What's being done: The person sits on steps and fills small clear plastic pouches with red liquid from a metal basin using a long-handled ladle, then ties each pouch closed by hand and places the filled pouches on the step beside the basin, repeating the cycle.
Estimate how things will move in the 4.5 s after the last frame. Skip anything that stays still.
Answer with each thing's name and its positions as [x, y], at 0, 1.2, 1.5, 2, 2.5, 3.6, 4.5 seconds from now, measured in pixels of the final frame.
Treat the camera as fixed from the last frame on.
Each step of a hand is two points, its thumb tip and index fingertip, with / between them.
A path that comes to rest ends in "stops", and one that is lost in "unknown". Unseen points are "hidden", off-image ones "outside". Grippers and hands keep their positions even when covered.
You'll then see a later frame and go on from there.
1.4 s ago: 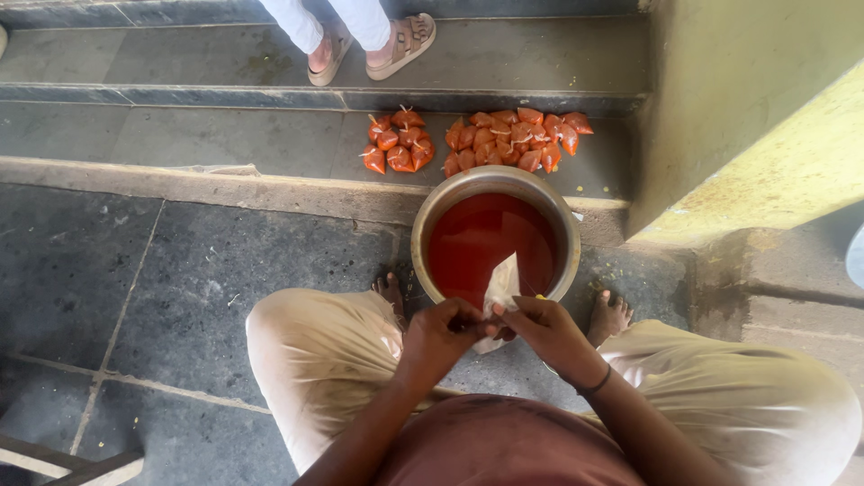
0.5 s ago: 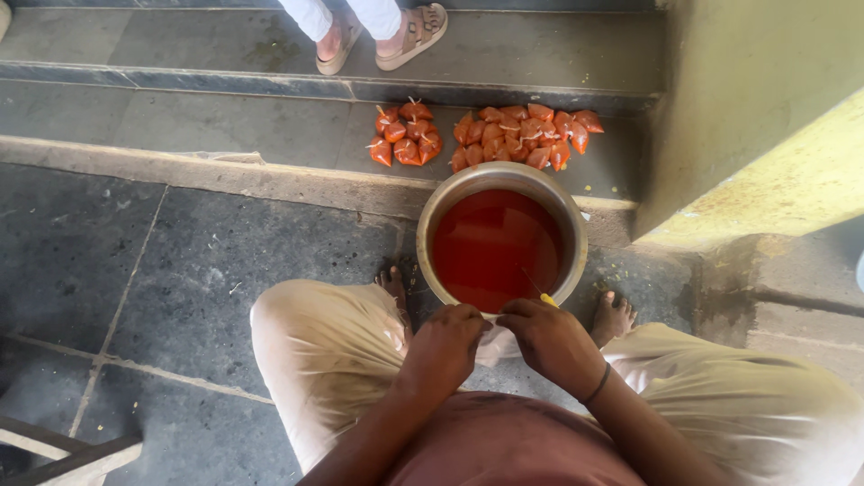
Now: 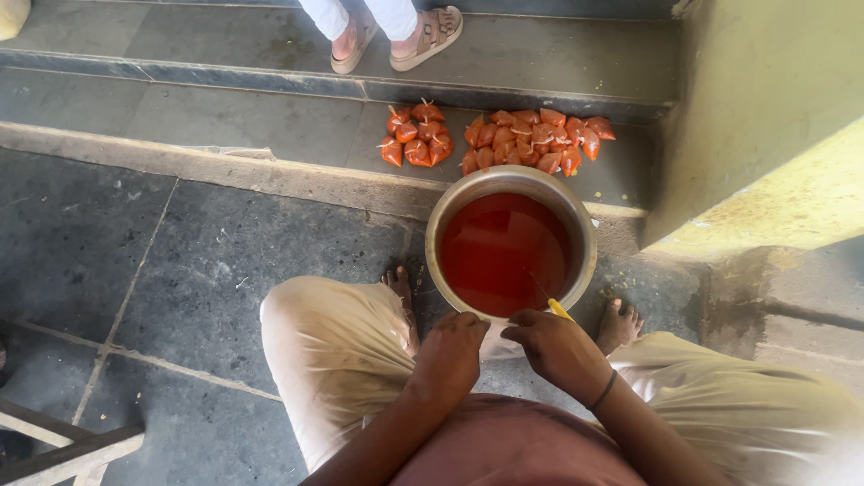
small clear plastic pouch: [498, 340] [499, 328] [501, 326] [501, 326] [503, 301] [523, 287] [523, 261]
left hand: [469, 345]/[486, 328] [468, 340]/[488, 314] [481, 346]/[497, 296] [477, 352]/[474, 315] [463, 322]/[471, 292] [511, 318]/[517, 293] [507, 286]/[518, 252]
right hand: [529, 343]/[508, 336] [524, 337]/[512, 325] [521, 330]/[512, 318] [538, 319]/[543, 311] [525, 316]/[533, 306] [539, 316]/[534, 300] [552, 287]/[538, 260]

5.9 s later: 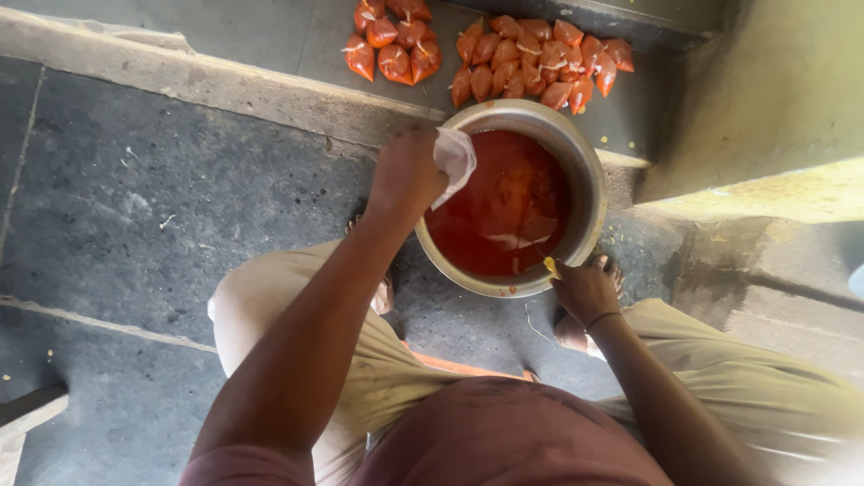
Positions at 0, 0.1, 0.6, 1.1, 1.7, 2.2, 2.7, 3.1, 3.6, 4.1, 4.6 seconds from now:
small clear plastic pouch: [454, 162] [451, 159] [449, 157] [449, 156] stops
metal ladle with yellow handle: [540, 251] [531, 258] [501, 273] [503, 264] [501, 248] [511, 232] [513, 234] [517, 234] [516, 230] [519, 236] [501, 269]
left hand: [437, 168]/[436, 142] [436, 167]/[433, 137] [434, 168]/[431, 130] [433, 169]/[433, 129] [432, 164]/[433, 127] [429, 157]/[430, 128] [425, 152]/[426, 130] [423, 153]/[425, 132] [421, 153]/[425, 132] [426, 155]/[428, 134] [429, 157]/[430, 136]
right hand: [552, 279]/[552, 258] [549, 286]/[548, 268] [523, 299]/[522, 279] [531, 292]/[527, 275] [528, 277]/[529, 260] [538, 268]/[541, 245] [545, 267]/[548, 243] [548, 265]/[551, 243] [546, 263]/[547, 243] [545, 268]/[540, 249] [520, 289]/[514, 268]

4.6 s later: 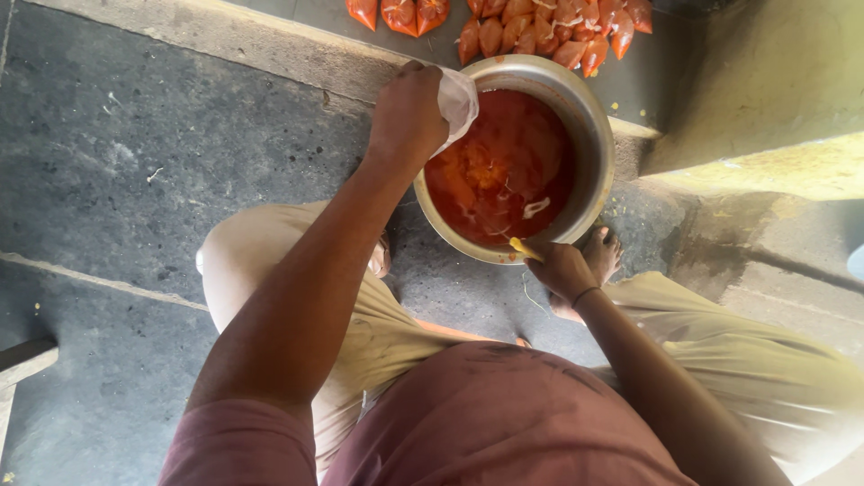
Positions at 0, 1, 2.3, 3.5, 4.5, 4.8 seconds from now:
small clear plastic pouch: [456, 104] [452, 101] [454, 98] [479, 135] stops
metal ladle with yellow handle: [502, 235] [502, 210] [520, 205] [564, 208] stops
left hand: [434, 111]/[437, 87] [429, 113]/[435, 74] [429, 108]/[431, 83] [479, 137]/[471, 86] stops
right hand: [521, 256]/[516, 234] [529, 243]/[531, 224] [551, 238]/[555, 218] [607, 293]/[618, 261] stops

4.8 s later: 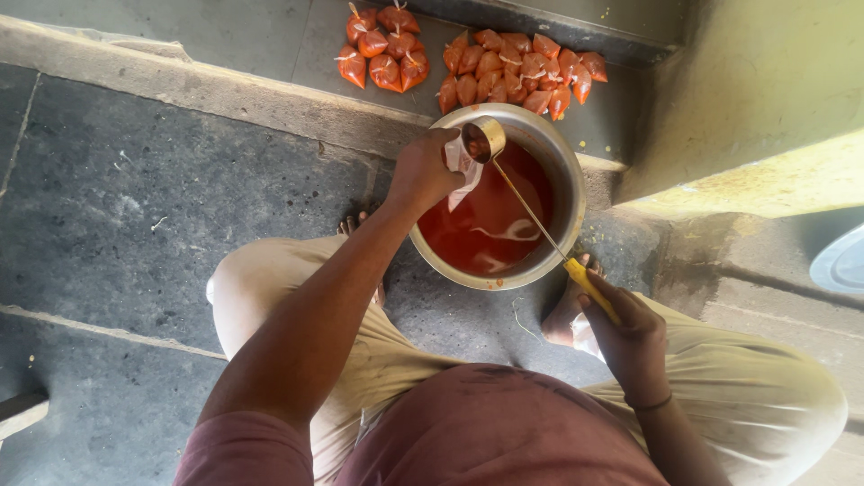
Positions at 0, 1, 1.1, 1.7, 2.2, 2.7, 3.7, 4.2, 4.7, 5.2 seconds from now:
metal ladle with yellow handle: [543, 229] [538, 231] [541, 230] [542, 228] [556, 219] [495, 248] [529, 215] [550, 224] stops
right hand: [583, 302]/[589, 273] [580, 303]/[587, 274] [581, 302]/[589, 272] [582, 300]/[589, 270] [593, 291]/[593, 268] [522, 268]/[521, 254] [567, 259]/[555, 250] [602, 287]/[589, 272] [597, 293]/[605, 266] [596, 287]/[596, 262]

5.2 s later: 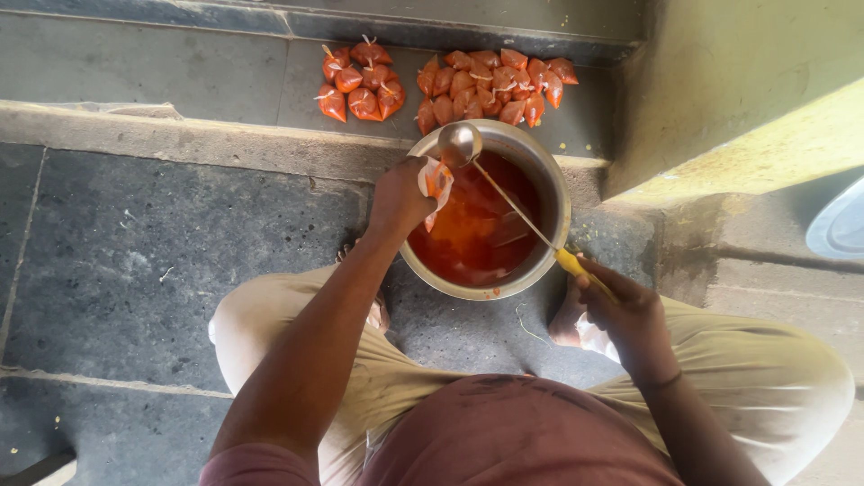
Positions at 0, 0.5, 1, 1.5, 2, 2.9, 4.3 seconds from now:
small clear plastic pouch: [435, 186] [435, 188] [430, 186] [431, 183] [434, 183] [440, 189] [501, 259]
metal ladle with yellow handle: [531, 224] [520, 249] [511, 245] [536, 219] [531, 224] [519, 236] hidden
left hand: [431, 199]/[425, 158] [429, 202]/[424, 159] [427, 200]/[420, 156] [426, 195]/[418, 155] [430, 198]/[422, 156] [438, 205]/[431, 157] [477, 255]/[492, 231]
right hand: [583, 285]/[581, 261] [546, 272]/[543, 259] [550, 273]/[540, 268] [586, 269]/[575, 259] [578, 279]/[583, 254] [549, 260]/[546, 246] [530, 259]/[519, 246]

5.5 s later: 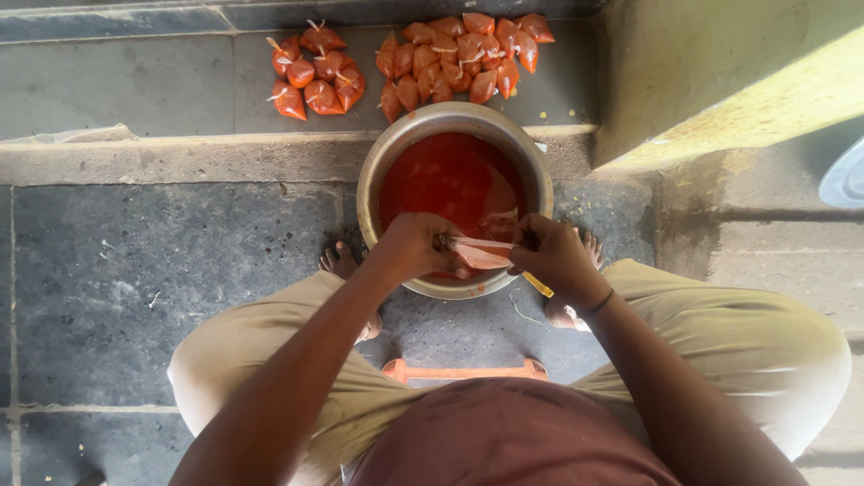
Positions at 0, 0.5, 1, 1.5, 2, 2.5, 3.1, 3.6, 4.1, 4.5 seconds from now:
small clear plastic pouch: [479, 254] [498, 249] [463, 297] [509, 306] [511, 291] [562, 444] [492, 246] [514, 278] [478, 267] [482, 264]
left hand: [464, 267]/[459, 244] [469, 257]/[471, 243] [454, 316]/[459, 268] [487, 305]/[480, 294] [476, 304]/[471, 287] [485, 480]/[519, 444] [471, 269]/[474, 266] [468, 275]/[483, 258] [458, 251]/[457, 255] [478, 253]/[482, 261]
right hand: [514, 253]/[518, 248] [507, 266]/[518, 230] [493, 299]/[491, 291] [509, 322]/[509, 291] [540, 314]/[517, 276] [635, 449]/[594, 404] [517, 260]/[514, 254] [546, 259]/[526, 253] [494, 266]/[499, 274] [489, 277]/[485, 272]

